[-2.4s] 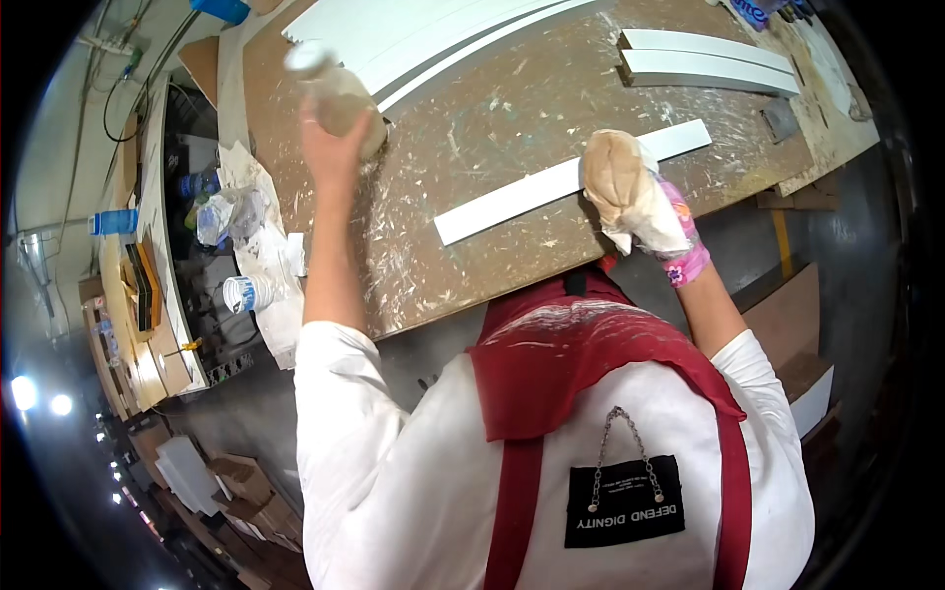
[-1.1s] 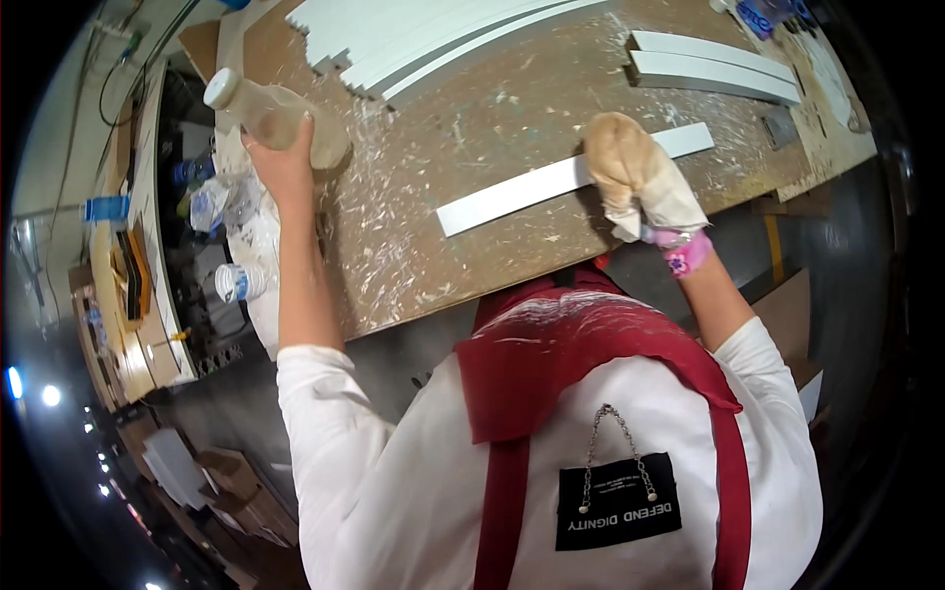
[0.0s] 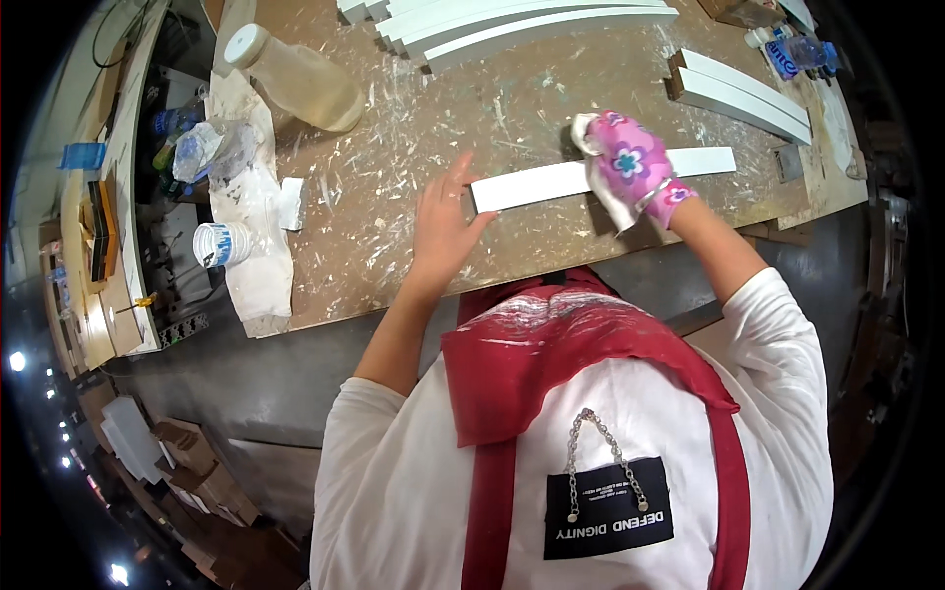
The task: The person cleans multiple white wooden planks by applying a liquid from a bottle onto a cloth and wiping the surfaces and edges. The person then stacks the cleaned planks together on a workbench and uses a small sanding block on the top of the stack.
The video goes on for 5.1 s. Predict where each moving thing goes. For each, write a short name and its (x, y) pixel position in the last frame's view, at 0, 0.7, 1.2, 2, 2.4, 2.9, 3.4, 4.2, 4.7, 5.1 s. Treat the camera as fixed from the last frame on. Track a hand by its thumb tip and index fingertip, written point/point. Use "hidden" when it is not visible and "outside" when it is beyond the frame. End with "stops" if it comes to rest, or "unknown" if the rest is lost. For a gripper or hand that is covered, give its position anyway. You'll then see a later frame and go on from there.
stained white cloth: (602, 174) (632, 169) (673, 166) (644, 193) (627, 195) (654, 173) (730, 161) (712, 171) stops
white wooden plank: (598, 174) (605, 173) (602, 173) (604, 173) (605, 174) (605, 170) (609, 169) (542, 35) (515, 29) (538, 16)
left hand: (488, 214)/(467, 155) (480, 220)/(459, 165) (473, 225)/(455, 170) (479, 221)/(452, 163) (485, 222)/(457, 161) (474, 220)/(445, 159) (470, 226)/(470, 183) (513, 61)/(506, 41) (498, 52)/(494, 10) (715, 108)/(722, 46)
right hand: (586, 154)/(579, 152) (631, 154)/(631, 133) (678, 154)/(683, 141) (615, 181)/(610, 175) (603, 197)/(601, 201) (655, 159)/(650, 139) (736, 148)/(735, 141) (730, 167)/(739, 156) stops

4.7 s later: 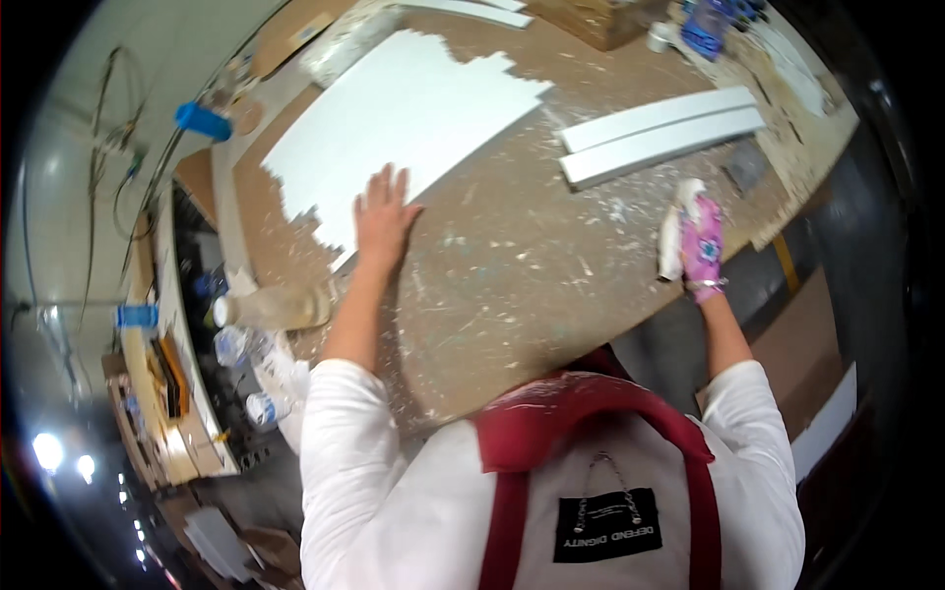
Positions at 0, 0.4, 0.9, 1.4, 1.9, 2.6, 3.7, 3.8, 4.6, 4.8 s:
stained white cloth: (673, 233) (669, 231) (664, 233) (702, 278) (711, 219) (613, 249) (700, 196) (702, 187) (642, 239) (655, 242)
stack of white wooden planks: (664, 134) (664, 134) (675, 127) (557, 280) (555, 291) (544, 307) (553, 293) stops
left hand: (420, 207)/(402, 170) (631, 172)/(615, 94) (630, 175)/(639, 111) (496, 357)/(496, 290) (496, 357)/(487, 294) (467, 391)/(433, 337) (448, 382)/(421, 335) (444, 380)/(418, 333) (473, 352)/(446, 324) (472, 349)/(447, 321)
right hand: (687, 219)/(695, 199) (679, 218)/(686, 201) (673, 221)/(680, 204) (709, 258)/(715, 240) (701, 201)/(702, 178) (616, 259)/(610, 246) (690, 181)/(680, 167) (701, 166)/(692, 153) (646, 227)/(639, 210) (646, 228)/(637, 209)

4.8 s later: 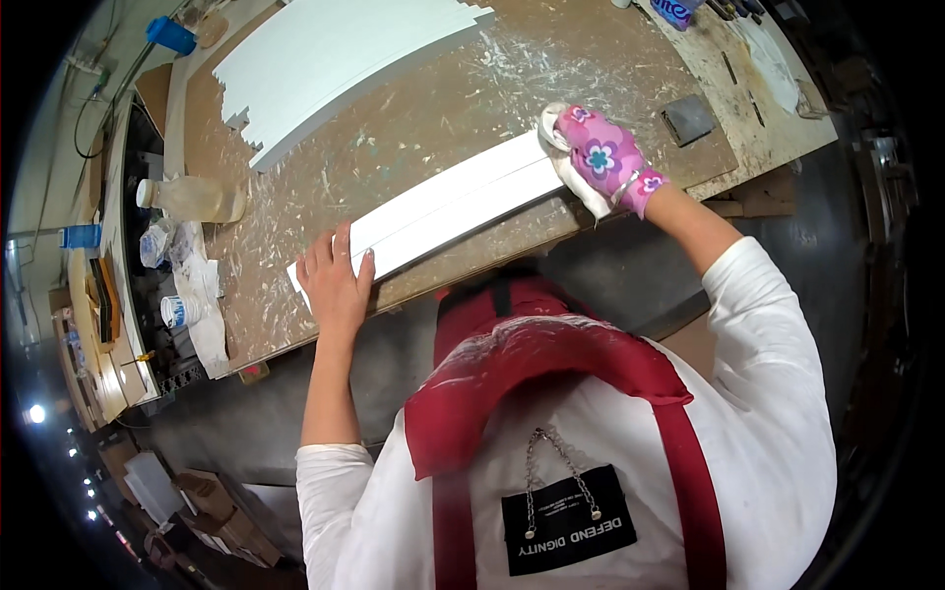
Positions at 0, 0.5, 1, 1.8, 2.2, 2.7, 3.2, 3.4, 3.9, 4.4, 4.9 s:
clear plastic bottle with white cap: (193, 199) (193, 199) (193, 199) (193, 199) (193, 199) (193, 199) (193, 199) (193, 199) (193, 199) (190, 195) (244, 211)
stained white cloth: (565, 162) (627, 143) (351, 256) (345, 269) (658, 171) (621, 187) (601, 177) (468, 173) (661, 127) (359, 198) (344, 216)
stack of white wooden planks: (446, 204) (433, 214) (399, 225) (396, 229) (413, 228) (425, 212) (435, 213) (417, 218) (417, 211) (378, 236) (378, 236)
white wooden plank: hidden hidden hidden hidden hidden hidden (419, 178) (408, 193) (412, 194) (380, 222) (380, 222)
left hand: (365, 256)/(343, 225) (370, 263)/(338, 227) (338, 310)/(302, 262) (356, 309)/(305, 256) (344, 318)/(300, 258) (371, 287)/(355, 241) (360, 254)/(359, 218) (369, 269)/(363, 224) (339, 261)/(329, 218) (225, 202)/(195, 185) (264, 221)/(268, 176)
right hand: (556, 147)/(549, 128) (628, 116)/(625, 94) (356, 264)/(346, 255) (352, 265)/(355, 258) (665, 147)/(659, 145) (626, 162)/(631, 151) (604, 152)/(613, 142) (477, 175)/(482, 166) (672, 103)/(675, 92) (362, 154)/(347, 158) (348, 178)/(333, 177)

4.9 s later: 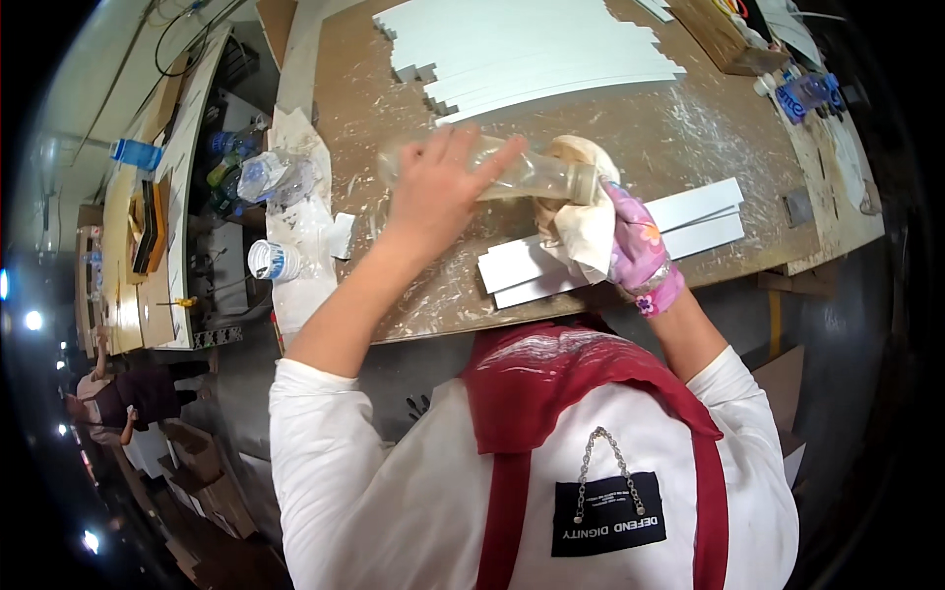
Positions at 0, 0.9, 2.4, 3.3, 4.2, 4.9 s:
clear plastic bottle with white cap: (495, 168) (451, 115) (355, 115) stops
stained white cloth: (580, 214) (607, 188) (607, 210) (739, 204) (629, 143) (686, 119)
stack of white wooden planks: (617, 242) (617, 242) (630, 239) (647, 238) (623, 242) (623, 242)
white wooden plank: (613, 229) (613, 229) (627, 228) (655, 216) (602, 166) (583, 161)
left hand: (472, 187)/(518, 142) (437, 149)/(432, 95) (532, 276)/(526, 221) (542, 271)/(542, 227) (509, 194)/(521, 219) (481, 189)/(507, 217)
right hand: (609, 181)/(570, 171) (644, 175)/(604, 168) (617, 223)/(613, 210) (749, 194)/(747, 184) (615, 123)/(605, 129) (689, 102)/(686, 100)

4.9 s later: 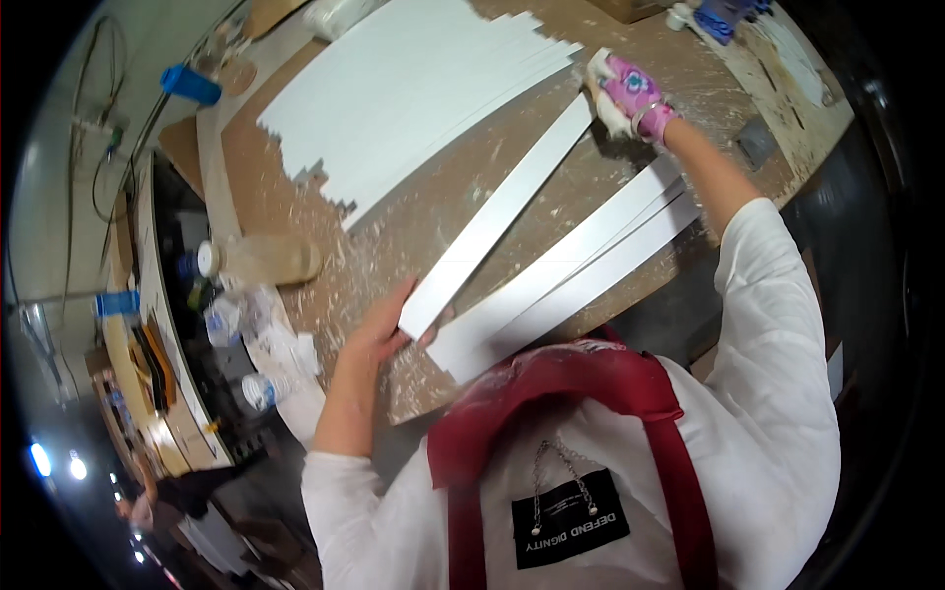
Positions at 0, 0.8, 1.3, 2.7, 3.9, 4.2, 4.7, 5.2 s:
stained white cloth: (605, 97) (463, 237) (593, 133) (728, 220) (543, 236) (676, 172) (715, 180) (666, 191)
white wooden plank: (496, 211) (509, 209) (492, 220) (444, 141) stops
white wooden plank: hidden hidden hidden (560, 261) (554, 269) (570, 256) (577, 252) (565, 258)
left hand: (410, 272)/(446, 286) (421, 260)/(451, 266) (421, 295)/(424, 280) (448, 333)/(420, 285) (485, 335)/(446, 284) (495, 306)/(483, 286) (490, 306)/(482, 287) (485, 307)/(478, 290)
right hand: (602, 78)/(599, 75) (472, 245)/(455, 224) (594, 116)/(589, 101) (735, 198)/(735, 181) (559, 243)/(552, 240) (678, 161)/(676, 145) (718, 158)/(715, 139) (669, 172)/(665, 158)

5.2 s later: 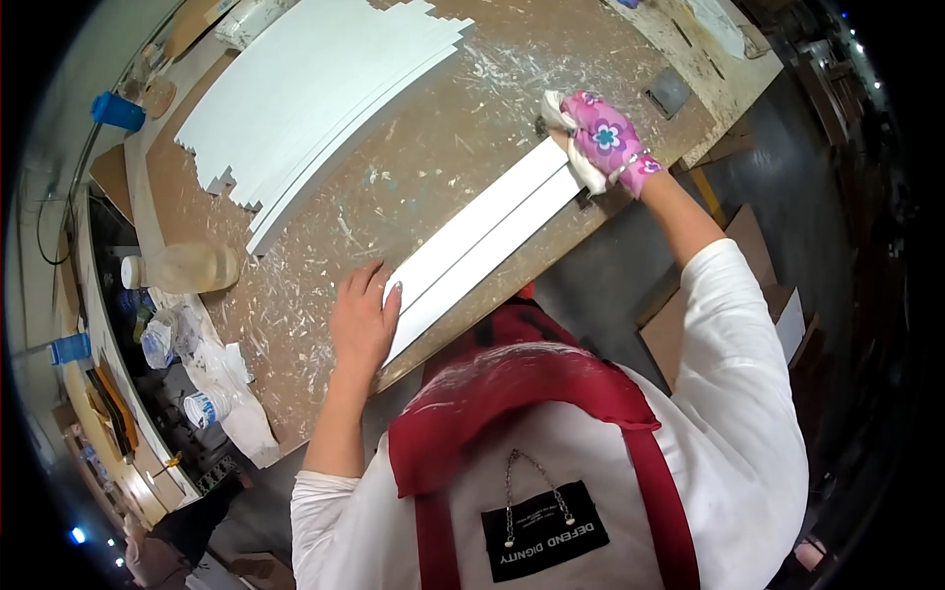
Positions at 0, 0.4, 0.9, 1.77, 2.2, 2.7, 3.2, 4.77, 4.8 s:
stained white cloth: (571, 147) (583, 121) (626, 123) (402, 318) (408, 302) (612, 195) (478, 161) (583, 79) (591, 83)
white wooden plank: (471, 229) (477, 220) (481, 217) (468, 224) (461, 222) (468, 216) (441, 213) (402, 184) (403, 182)
left hand: (395, 290)/(386, 274) (398, 288)/(389, 271) (391, 284)/(384, 264) (381, 278)/(392, 261) (385, 291)/(398, 264) (395, 294)/(383, 256) (393, 253)/(420, 268) (332, 267)/(339, 272) (327, 264)/(332, 270)
right hand: (571, 128)/(566, 116) (571, 113)/(577, 100) (632, 99)/(634, 81) (436, 332)/(412, 304) (426, 322)/(409, 308) (615, 170)/(629, 151) (452, 165)/(444, 152) (581, 56)/(586, 47) (592, 59)/(594, 49)

